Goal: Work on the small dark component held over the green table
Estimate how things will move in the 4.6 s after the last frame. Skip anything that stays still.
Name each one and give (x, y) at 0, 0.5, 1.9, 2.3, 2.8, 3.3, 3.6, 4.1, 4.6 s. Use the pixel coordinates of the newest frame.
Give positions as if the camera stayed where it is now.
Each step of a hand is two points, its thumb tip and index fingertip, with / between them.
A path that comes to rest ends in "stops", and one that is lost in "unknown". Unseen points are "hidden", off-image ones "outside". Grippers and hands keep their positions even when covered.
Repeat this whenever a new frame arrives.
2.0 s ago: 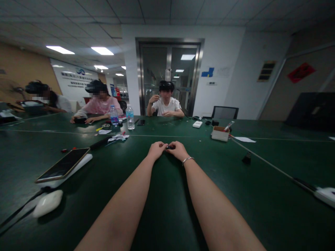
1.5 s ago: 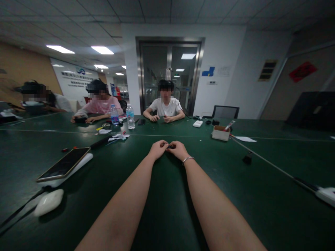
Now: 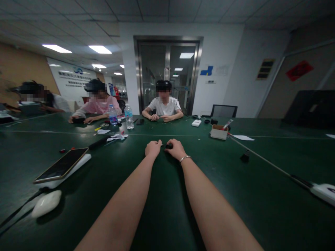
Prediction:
small black component: (169, 146) (160, 140) (109, 151) (102, 148) stops
small black component: (245, 158) (245, 158) (220, 149) (179, 144) (174, 145) (173, 144) (173, 143) (169, 145) (168, 146)
left hand: (161, 140)/(160, 148) (166, 138)/(164, 138) (113, 143)/(111, 143) (105, 146)/(103, 146) (103, 147)/(99, 148) (111, 143)/(102, 140) (156, 138)/(152, 134) (167, 145)/(167, 143) (166, 145)/(165, 145)

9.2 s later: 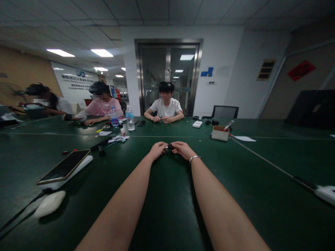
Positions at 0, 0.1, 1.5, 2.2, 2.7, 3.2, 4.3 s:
smartphone in a patterned case: (65, 167) (65, 167) (65, 167) (65, 167) (66, 165) (56, 166) (63, 166)

